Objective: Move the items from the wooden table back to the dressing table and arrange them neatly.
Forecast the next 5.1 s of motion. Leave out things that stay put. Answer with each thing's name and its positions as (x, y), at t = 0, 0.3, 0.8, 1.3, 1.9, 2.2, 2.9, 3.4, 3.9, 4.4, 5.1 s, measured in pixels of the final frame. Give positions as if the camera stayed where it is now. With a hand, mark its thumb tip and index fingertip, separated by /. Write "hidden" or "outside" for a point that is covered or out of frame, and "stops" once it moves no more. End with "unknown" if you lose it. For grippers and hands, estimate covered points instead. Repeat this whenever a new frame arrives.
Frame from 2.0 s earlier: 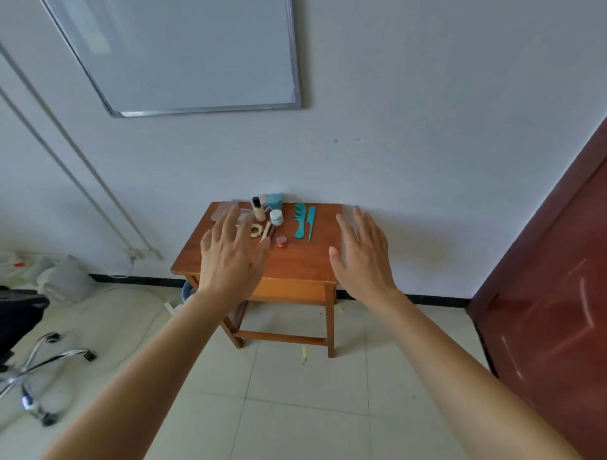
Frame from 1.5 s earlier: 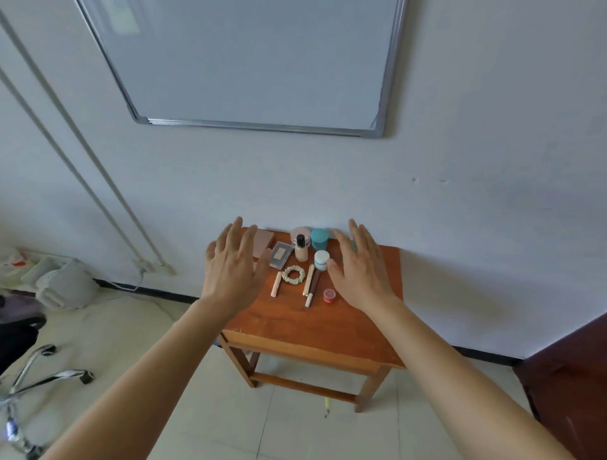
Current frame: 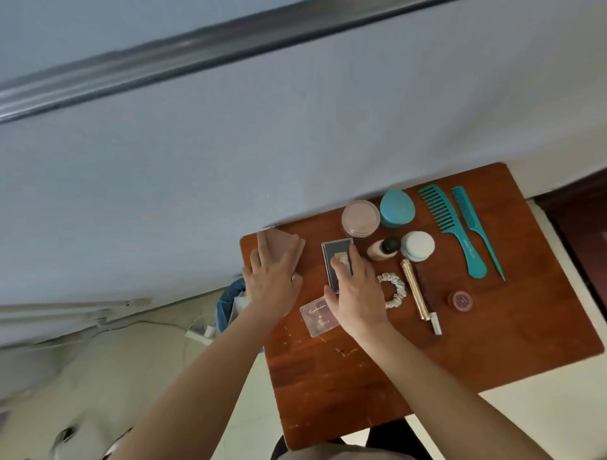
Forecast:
pinkish-brown makeup palette: (283, 248) (271, 249) (438, 238) hidden hidden hidden hidden hidden outside outside hidden
black rectangular compact: (339, 263) (342, 263) outside hidden hidden hidden hidden hidden outside outside hidden
left hand: (296, 270)/(296, 236) (282, 266)/(276, 233) (430, 254)/(426, 194) unknown
right hand: (327, 290)/(336, 260) (331, 291)/(335, 251) (528, 298)/(596, 253) unknown

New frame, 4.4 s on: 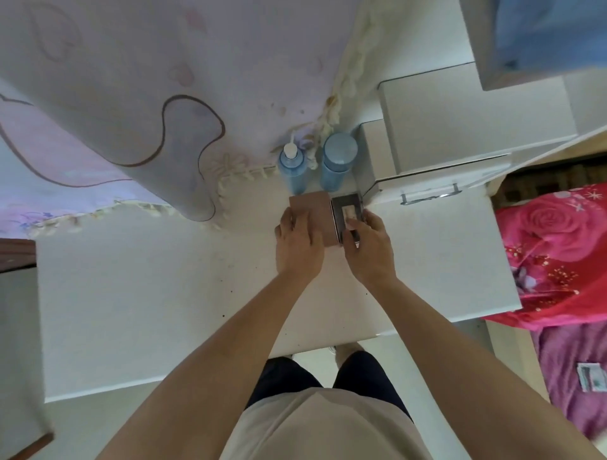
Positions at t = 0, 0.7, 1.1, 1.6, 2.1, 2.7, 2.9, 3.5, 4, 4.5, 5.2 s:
left hand: (309, 227)/(302, 210) outside unknown
right hand: (344, 234)/(345, 221) (134, 277)/(113, 233) unknown

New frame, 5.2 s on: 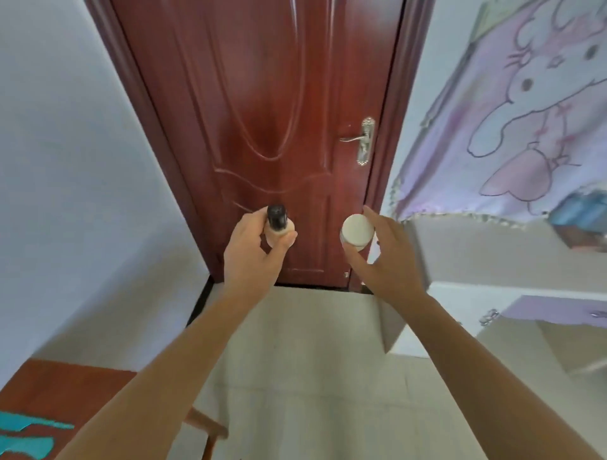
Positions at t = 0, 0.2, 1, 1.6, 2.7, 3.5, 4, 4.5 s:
foundation bottle with black cap: (278, 226) (401, 213) (563, 160) (554, 195) (548, 223) (540, 211) stops
small white-lidded jar: (357, 231) (469, 225) outside (602, 199) (563, 231) (551, 219) stops
left hand: (291, 233)/(281, 215) (418, 219)/(410, 204) (575, 164)/(572, 157) (571, 196)/(563, 192) (561, 234)/(556, 216) (553, 229)/(546, 207) (565, 223)/(545, 218) (522, 205)/(488, 199)
right hand: (347, 246)/(366, 211) (461, 237)/(487, 205) outside (601, 200)/outside (578, 245)/(570, 233) (565, 235)/(556, 218) (586, 227)/(577, 222) (520, 199)/(505, 185)

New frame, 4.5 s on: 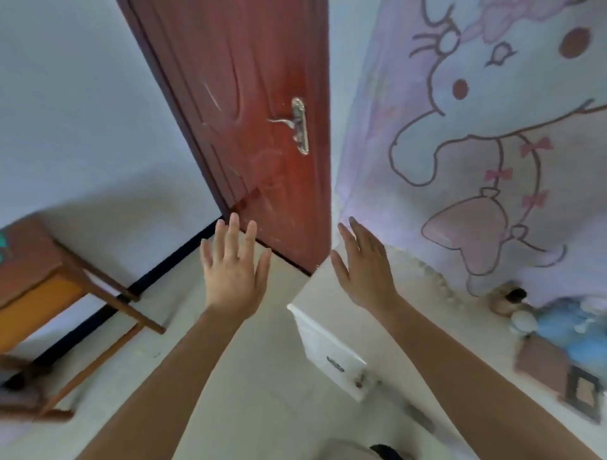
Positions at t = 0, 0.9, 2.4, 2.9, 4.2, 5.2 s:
round pink powder jar: hidden outside outside outside outside (224, 240)
round teal jar: hidden outside outside outside outside (240, 335)
left hand: (265, 250)/(250, 227) outside outside outside (7, 150)/(14, 134) (236, 266)/(251, 233)
right hand: (336, 250)/(341, 226) outside outside outside (24, 166)/(34, 145) (269, 338)/(304, 329)

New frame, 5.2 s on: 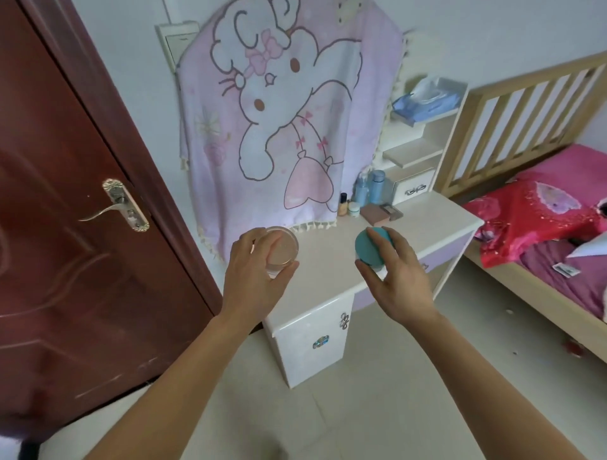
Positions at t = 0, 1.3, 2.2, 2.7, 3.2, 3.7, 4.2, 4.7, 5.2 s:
round pink powder jar: (279, 249) (307, 227) stops
round teal jar: (373, 247) (334, 215) stops
left hand: (295, 264)/(280, 235) (318, 229)/(303, 219) (320, 243)/(310, 227) (303, 215)/(293, 205) (246, 188)/(220, 183) outside unknown
right hand: (361, 262)/(371, 229) (331, 217)/(336, 206) (340, 236)/(334, 214) (334, 204)/(332, 196) (284, 178)/(276, 162) (161, 285)/(126, 250) unknown

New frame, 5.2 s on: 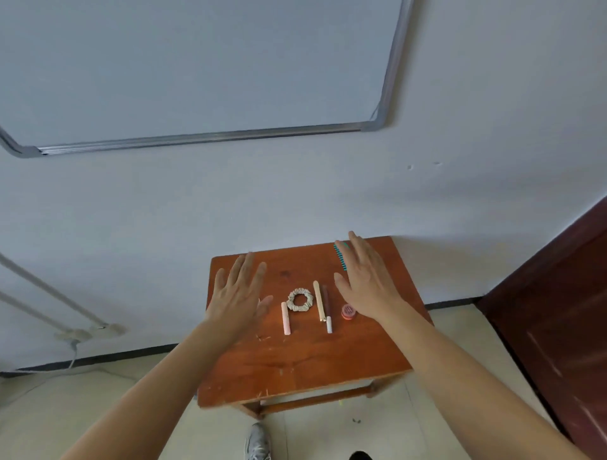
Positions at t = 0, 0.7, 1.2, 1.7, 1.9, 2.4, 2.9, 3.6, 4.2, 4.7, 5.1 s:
small square clear pink makeup case: hidden (250, 305) (257, 284) (316, 208) (384, 263) outside hidden hidden hidden hidden hidden
slim pink lipstick tube: (285, 318) (283, 313) (301, 283) (398, 261) (475, 342) hidden hidden hidden hidden hidden hidden
left hand: (273, 292)/(262, 259) (252, 321)/(257, 301) (260, 301)/(260, 283) (319, 231)/(323, 200) (381, 283)/(392, 251) outside unknown
right hand: (336, 270)/(340, 238) (277, 321)/(280, 306) (298, 291)/(295, 274) (390, 265)/(396, 245) (462, 348)/(475, 324) unknown

